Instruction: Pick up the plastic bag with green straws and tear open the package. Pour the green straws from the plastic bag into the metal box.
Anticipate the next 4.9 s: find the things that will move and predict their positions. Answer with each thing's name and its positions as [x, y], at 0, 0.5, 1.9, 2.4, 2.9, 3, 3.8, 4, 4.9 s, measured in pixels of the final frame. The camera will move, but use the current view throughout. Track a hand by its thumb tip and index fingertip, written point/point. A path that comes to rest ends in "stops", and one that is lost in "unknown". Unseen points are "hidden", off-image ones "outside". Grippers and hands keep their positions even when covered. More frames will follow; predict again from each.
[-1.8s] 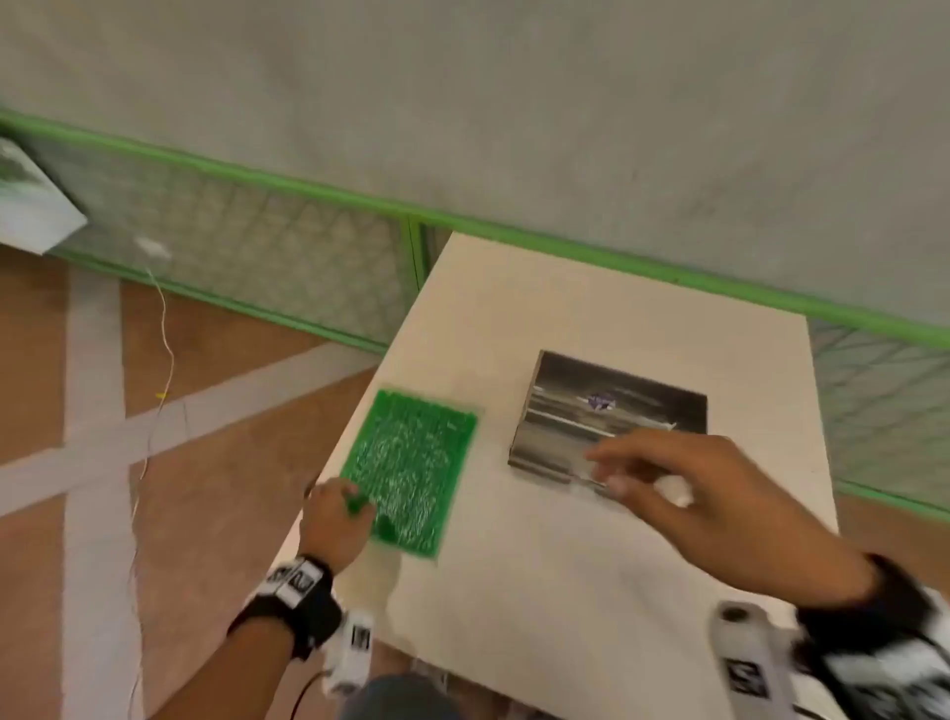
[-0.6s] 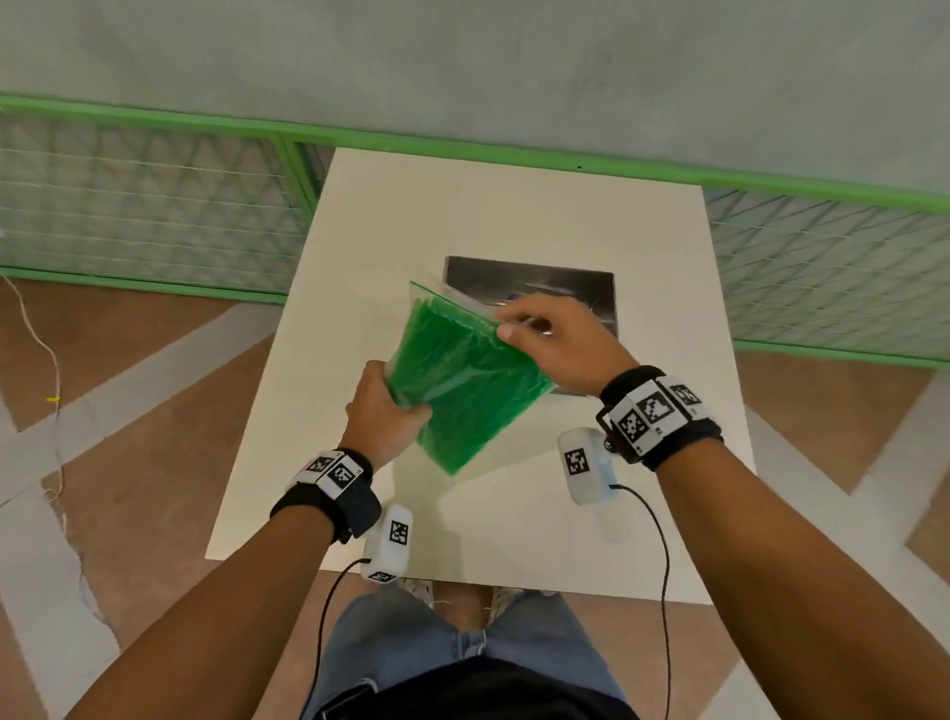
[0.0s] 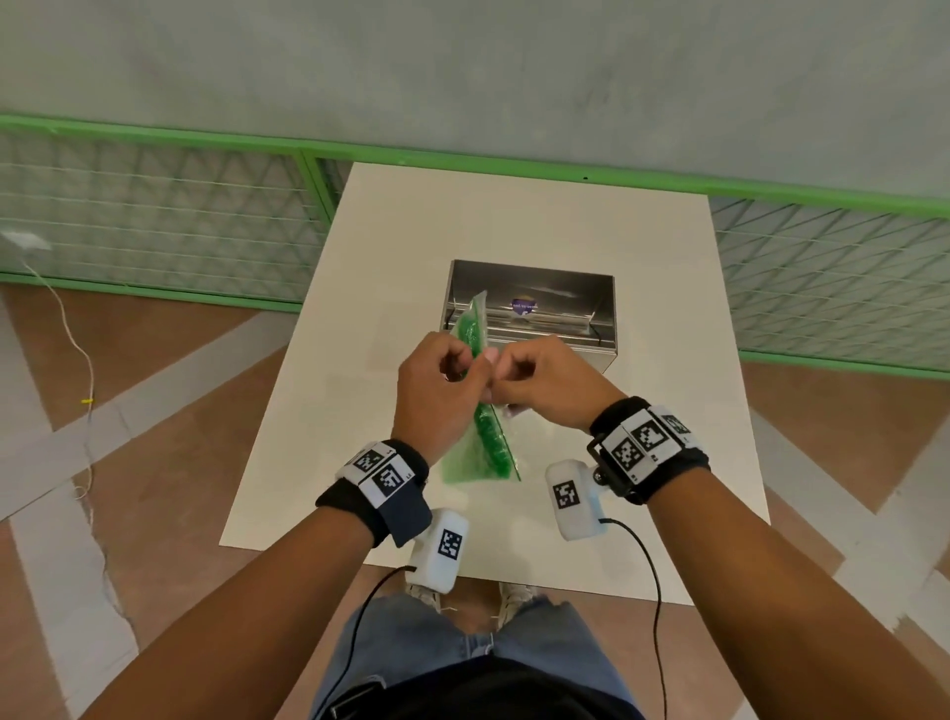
clear plastic zip bag: [479, 408] [481, 431] [445, 346] [468, 337] [478, 328] [473, 340] [477, 340] [481, 341] [476, 330]
bunch of green straws: [482, 411] [481, 434] [444, 352] [467, 343] [477, 332] [473, 340] [480, 325] [482, 322] [497, 279]
left hand: [486, 353]/[467, 371] [468, 356]/[481, 365] [365, 286]/[378, 300] [401, 285]/[395, 271] [441, 313]/[463, 312] [426, 319]/[452, 330] [429, 318]/[423, 292] [439, 299]/[455, 305] [446, 299]/[453, 282]
right hand: [486, 393]/[495, 394] [482, 378]/[473, 381] [493, 290]/[509, 279] [502, 354]/[501, 315] [450, 344]/[469, 308] [453, 351]/[468, 305] [461, 363]/[471, 318] [474, 359]/[487, 315] [456, 358]/[449, 340]

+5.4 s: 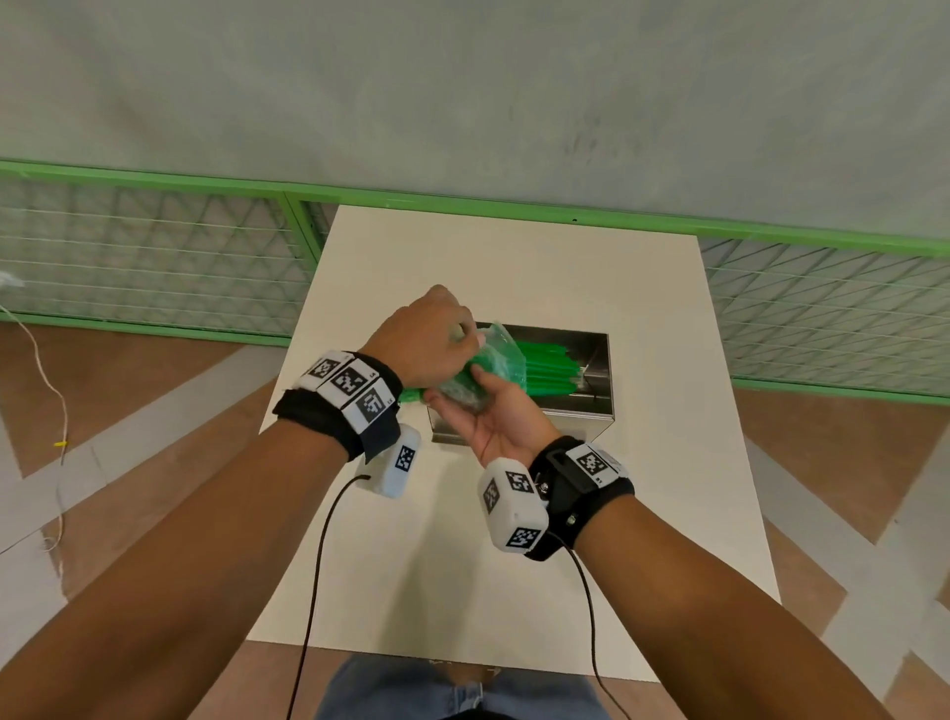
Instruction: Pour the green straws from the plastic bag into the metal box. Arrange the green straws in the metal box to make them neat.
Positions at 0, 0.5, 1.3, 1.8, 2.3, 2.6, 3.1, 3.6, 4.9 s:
clear plastic zip bag: [482, 368] [511, 356] [484, 361] [477, 353] [470, 365] [449, 352] [405, 362] [358, 370] [339, 403]
bunch of green straws: [512, 368] [545, 364] [508, 360] [501, 356] [499, 359] [501, 350] [475, 360] [461, 366] [480, 359]
left hand: [480, 337]/[473, 342] [502, 317]/[514, 311] [489, 321]/[487, 303] [517, 284]/[493, 273] [479, 311]/[486, 314] [437, 299]/[437, 301] [370, 304]/[381, 314] [338, 339]/[331, 334] [428, 328]/[405, 326]
right hand: [466, 367]/[443, 373] [506, 351]/[465, 360] [497, 394]/[498, 308] [464, 367]/[477, 322] [459, 382]/[478, 318] [469, 383]/[507, 307] [459, 393]/[486, 316] [450, 399]/[475, 325] [495, 389]/[522, 336]

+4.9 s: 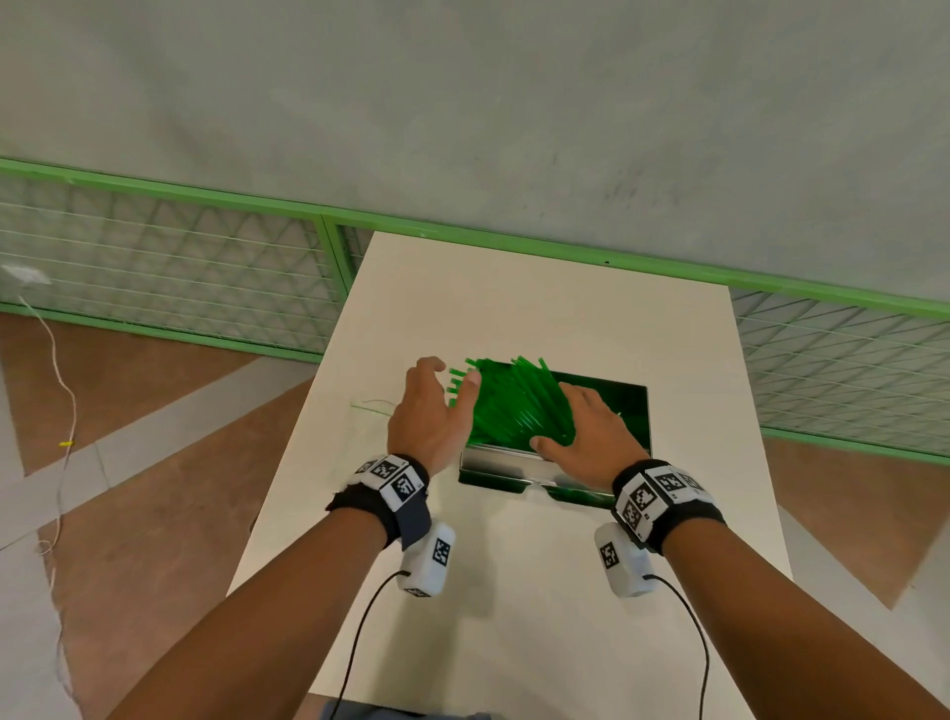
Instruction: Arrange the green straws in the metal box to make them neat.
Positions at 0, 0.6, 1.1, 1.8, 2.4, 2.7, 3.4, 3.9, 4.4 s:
left hand: [472, 373]/[447, 367] [455, 347]/[463, 363] [466, 360]/[479, 374] [487, 356]/[495, 347] [496, 372]/[500, 357] [490, 368]/[499, 361] [473, 360]/[493, 357] [475, 368]/[475, 360] [463, 368]/[476, 373]
right hand: [532, 437]/[560, 383] [522, 447]/[532, 374] [522, 435]/[516, 376] [507, 424]/[505, 355] [562, 453]/[560, 385] [548, 454]/[545, 401] [542, 436]/[539, 392] [556, 455]/[549, 395] [540, 453]/[526, 427]

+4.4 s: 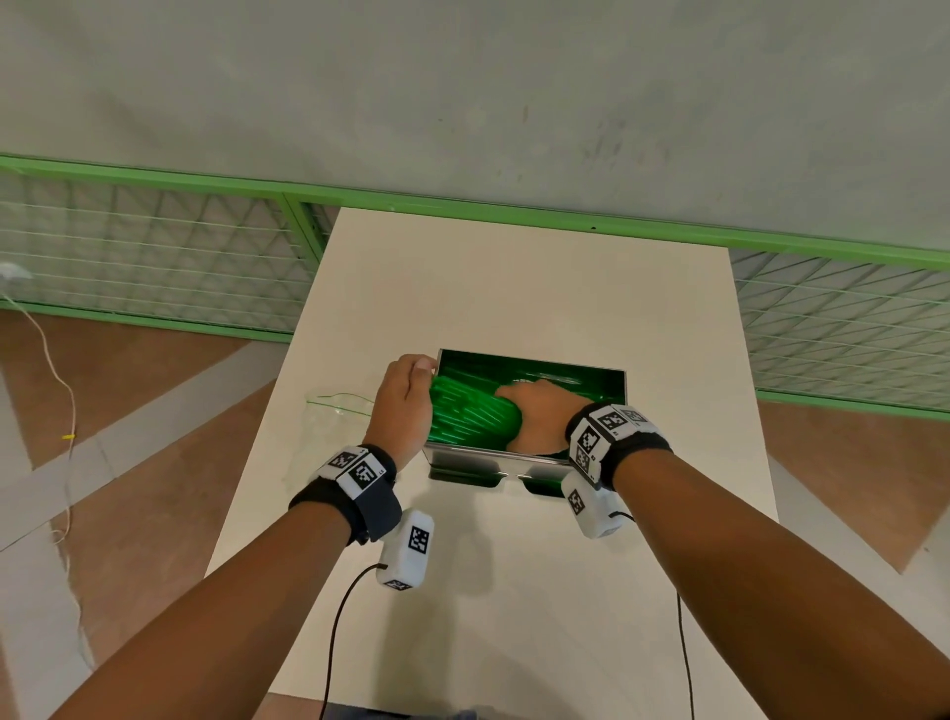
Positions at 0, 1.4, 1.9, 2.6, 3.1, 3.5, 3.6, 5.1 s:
bunch of green straws: [479, 411] [484, 406] [486, 403] [493, 406] [493, 406] [496, 398] [495, 398] [483, 390]
left hand: [419, 361]/[437, 365] [468, 367]/[457, 342] [454, 363]/[463, 344] [449, 356]/[456, 331] [447, 348]/[462, 331] [453, 365]/[465, 340] [454, 363]/[467, 341] [453, 352]/[466, 337]
right hand: [509, 448]/[496, 419] [478, 426]/[483, 363] [471, 431]/[478, 359] [515, 423]/[504, 378] [500, 418]/[495, 373] [524, 445]/[504, 424] [529, 447]/[505, 430] [483, 439]/[481, 415]

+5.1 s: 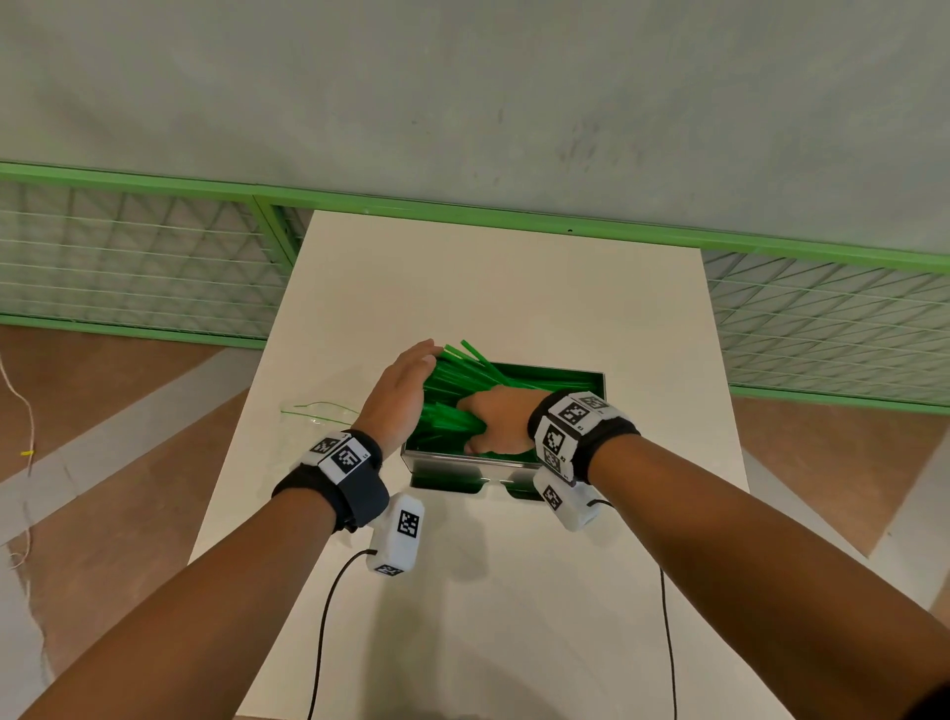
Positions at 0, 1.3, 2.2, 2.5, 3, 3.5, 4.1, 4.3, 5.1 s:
bunch of green straws: [463, 396] [477, 410] [476, 409] [478, 411] [471, 410] [483, 405] [474, 410] [479, 410] [484, 410]
left hand: [431, 359]/[445, 343] [437, 371]/[441, 343] [434, 391]/[437, 344] [438, 386]/[438, 345] [426, 381]/[437, 345] [428, 380]/[437, 347] [430, 376]/[439, 346] [435, 370]/[440, 343] [443, 381]/[441, 351]
right hand: [464, 446]/[462, 422] [509, 452]/[503, 408] [499, 452]/[495, 414] [506, 428]/[493, 381] [482, 422]/[473, 380] [488, 449]/[477, 430] [494, 439]/[484, 409] [504, 441]/[491, 392] [517, 434]/[506, 404]

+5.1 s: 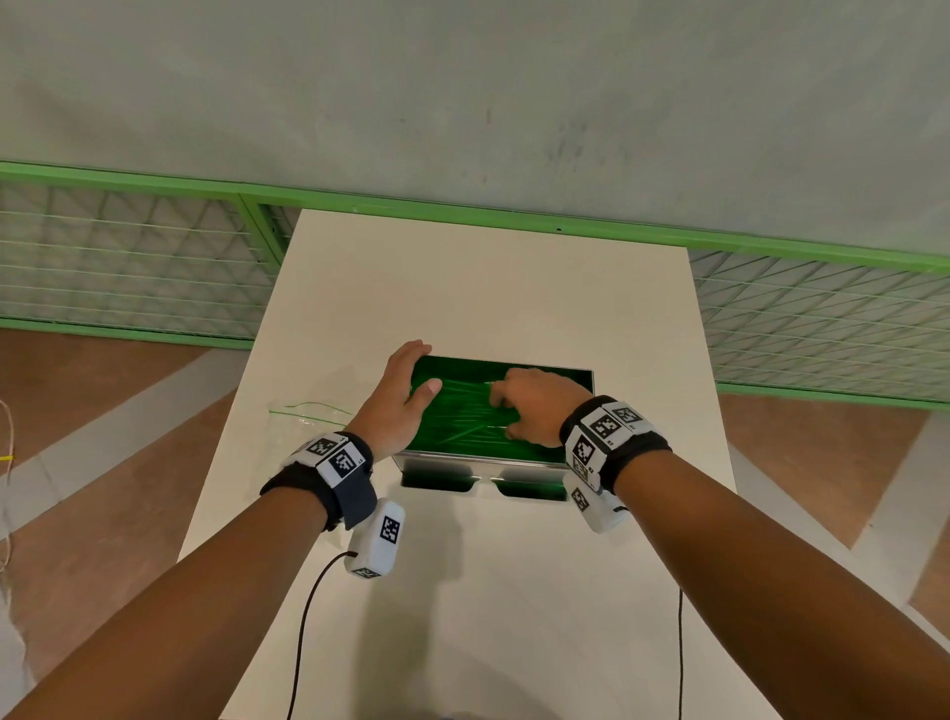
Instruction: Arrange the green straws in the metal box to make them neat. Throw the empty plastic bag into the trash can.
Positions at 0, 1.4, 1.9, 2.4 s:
clear plastic zip bag: [295, 430] [295, 430] [295, 430] [309, 488]
bunch of green straws: [473, 408] [466, 412] [422, 438] [422, 438]
left hand: [433, 380]/[431, 350] [421, 377]/[427, 348] [380, 373]/[386, 344] [284, 487]/[291, 461]
right hand: [508, 432]/[496, 402] [489, 431]/[476, 402] [450, 398]/[441, 386] [299, 528]/[292, 454]

